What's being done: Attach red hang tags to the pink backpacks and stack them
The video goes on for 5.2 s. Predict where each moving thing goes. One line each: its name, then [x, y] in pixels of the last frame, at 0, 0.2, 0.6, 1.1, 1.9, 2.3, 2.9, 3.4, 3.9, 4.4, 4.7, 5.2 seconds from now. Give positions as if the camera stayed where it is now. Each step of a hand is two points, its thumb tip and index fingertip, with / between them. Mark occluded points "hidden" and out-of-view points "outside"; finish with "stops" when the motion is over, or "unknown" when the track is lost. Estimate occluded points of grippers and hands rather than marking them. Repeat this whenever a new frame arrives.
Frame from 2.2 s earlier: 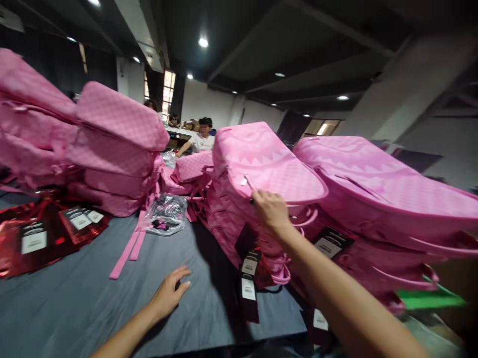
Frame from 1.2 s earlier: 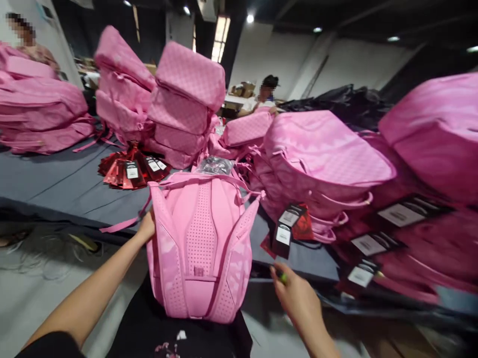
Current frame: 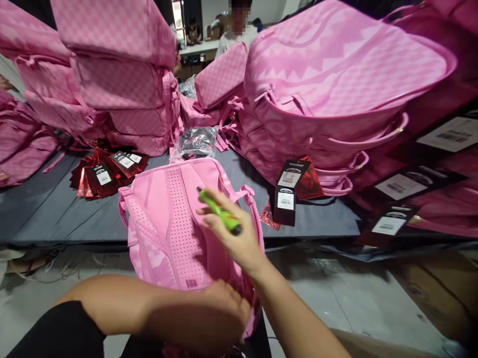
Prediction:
pink shark-print backpack: [187, 237] [194, 238] [196, 228] [190, 222] [184, 219] [183, 221] [185, 258] [192, 261] [198, 247] [199, 239] [202, 237] [201, 235]
green pen-shaped tool: [220, 211] [242, 228] [235, 231] [253, 225] [238, 220] [237, 220] [237, 244] [212, 253] [221, 230] [230, 219] [220, 201] [217, 200]
left hand: [235, 298]/[224, 303] [217, 204]/[218, 202] [217, 203]/[206, 195] [218, 225]/[214, 215] [212, 217]/[209, 217] [213, 219]/[209, 214] [209, 231]/[198, 226] [193, 201]/[203, 173] [200, 205]/[218, 173] [203, 202]/[221, 172] [206, 198]/[218, 171] [205, 192]/[219, 171]
right hand: [221, 219]/[214, 194] [234, 226]/[236, 213] [231, 233]/[232, 220] [240, 216]/[238, 220] [221, 214]/[221, 215] [221, 214]/[221, 215] [209, 230]/[203, 211] [202, 237]/[192, 224] [208, 229]/[204, 215] [221, 215]/[220, 200] [214, 206]/[220, 184] [216, 204]/[218, 183]

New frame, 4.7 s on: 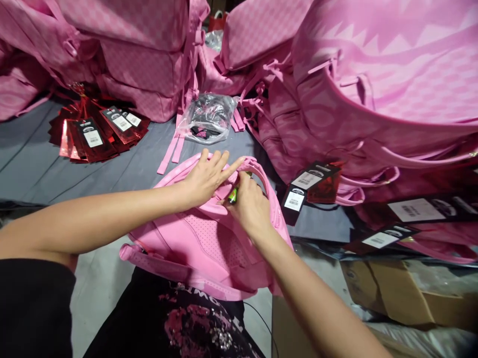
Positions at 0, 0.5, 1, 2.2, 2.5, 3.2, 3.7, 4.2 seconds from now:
pink shark-print backpack: [208, 229] [207, 226] [215, 223] [209, 225] [209, 225] [211, 226] [221, 225] [225, 234]
green pen-shaped tool: [233, 193] [229, 191] [257, 211] [231, 203] [228, 204] [224, 205] [228, 210] [234, 212]
left hand: [219, 187]/[241, 159] [218, 180]/[241, 158] [216, 182]/[236, 156] [216, 178]/[231, 157] [216, 175]/[231, 157] [214, 177]/[230, 157] [209, 193]/[233, 156] [193, 176]/[226, 151]
right hand: [225, 196]/[237, 173] [226, 194]/[235, 172] [246, 203]/[244, 192] [223, 204]/[217, 198] [221, 202]/[220, 196] [221, 204]/[217, 196] [229, 209]/[222, 205] [233, 210]/[227, 202]

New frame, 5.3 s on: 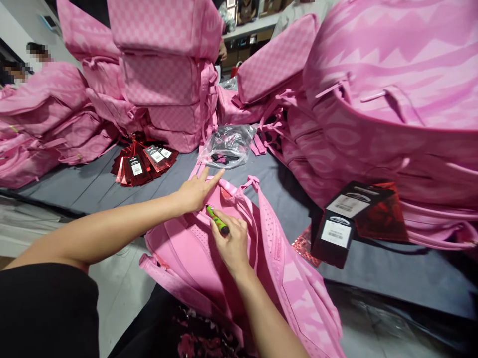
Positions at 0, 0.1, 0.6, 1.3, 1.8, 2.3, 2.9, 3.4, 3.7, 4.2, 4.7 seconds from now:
pink shark-print backpack: [235, 264] [236, 261] [230, 256] [224, 243] [220, 241] [221, 240] [214, 219] [211, 220] [212, 219] [211, 221] [208, 230]
green pen-shaped tool: [217, 221] [218, 219] [219, 217] [213, 208] [213, 209] [216, 209] [225, 213] stops
left hand: [202, 201]/[223, 170] [203, 201]/[223, 172] [202, 200]/[224, 172] [202, 198]/[225, 172] [201, 198]/[224, 172] [201, 197]/[224, 171] [216, 168]/[222, 162] unknown
right hand: [214, 219]/[212, 209] [215, 220]/[214, 210] [215, 218]/[213, 210] [211, 209]/[209, 202] [210, 209]/[208, 202] [210, 208]/[207, 201] [219, 211]/[216, 207] stops

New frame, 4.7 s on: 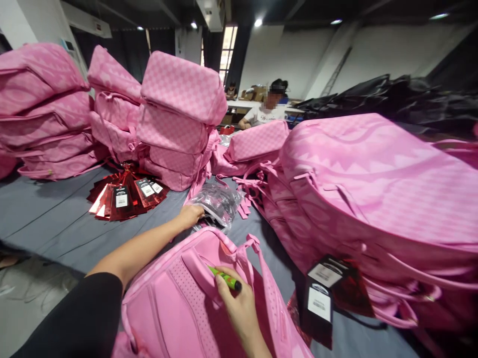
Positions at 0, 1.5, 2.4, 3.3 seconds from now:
pink shark-print backpack: [205, 300] outside [203, 339] [193, 334]
green pen-shaped tool: [225, 278] [266, 329] [212, 277] [194, 258]
left hand: [204, 216]/[203, 218] [203, 306]/[214, 288] [185, 272]/[182, 243] [182, 273]/[179, 247]
right hand: [219, 274]/[215, 270] [246, 326]/[239, 308] [217, 280]/[213, 283] [195, 265]/[191, 268]

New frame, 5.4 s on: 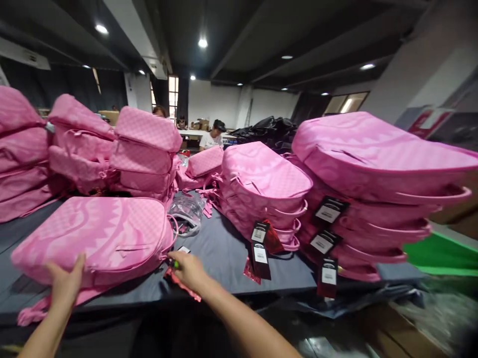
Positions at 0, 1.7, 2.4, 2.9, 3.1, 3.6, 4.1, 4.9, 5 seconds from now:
pink shark-print backpack: [263, 173] [206, 301] [202, 302] [201, 299] [207, 305] [203, 298] [207, 300] [200, 263] [199, 262]
green pen-shaped tool: [174, 264] hidden [254, 296] [255, 296] [287, 282] [269, 271] [264, 270] [262, 266] [259, 265]
left hand: [90, 254]/[44, 252] [186, 294]/[178, 285] [248, 264]/[241, 254] [232, 235]/[222, 229] [239, 264]/[230, 248] [236, 268]/[233, 259] [241, 266]/[236, 265] [245, 271]/[237, 262] [244, 271]/[237, 262]
right hand: [180, 265]/[169, 251] [279, 306]/[267, 297] [257, 297]/[254, 277] [258, 295]/[254, 278] [276, 277]/[266, 269] [258, 264]/[258, 266] [253, 264]/[250, 266] [252, 260]/[248, 268] [253, 259]/[248, 267]

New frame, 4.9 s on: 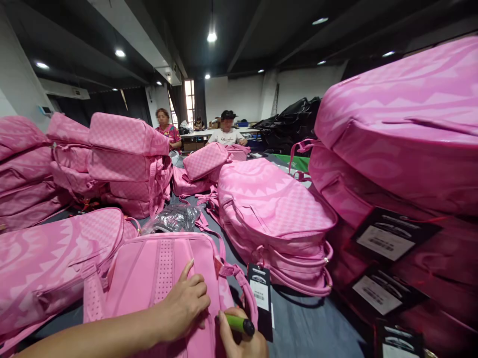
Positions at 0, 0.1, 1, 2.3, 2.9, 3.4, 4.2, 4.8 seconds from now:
pink shark-print backpack: [166, 296] [166, 295] outside outside outside outside [201, 351] [197, 355]
green pen-shaped tool: [237, 323] [232, 321] outside outside [228, 346] [227, 337] [226, 333] [220, 328]
left hand: [213, 326]/[203, 308] [212, 325]/[203, 307] [192, 331]/[184, 310] [204, 322]/[226, 274] [208, 308]/[221, 266] [204, 297]/[219, 261] [209, 289]/[230, 262] [203, 285]/[224, 257]
right hand: [219, 311]/[219, 320] [220, 311]/[218, 318] outside/[208, 326] outside [215, 341]/[207, 332] [216, 328]/[213, 325] [213, 322]/[212, 315] [207, 313]/[206, 311]

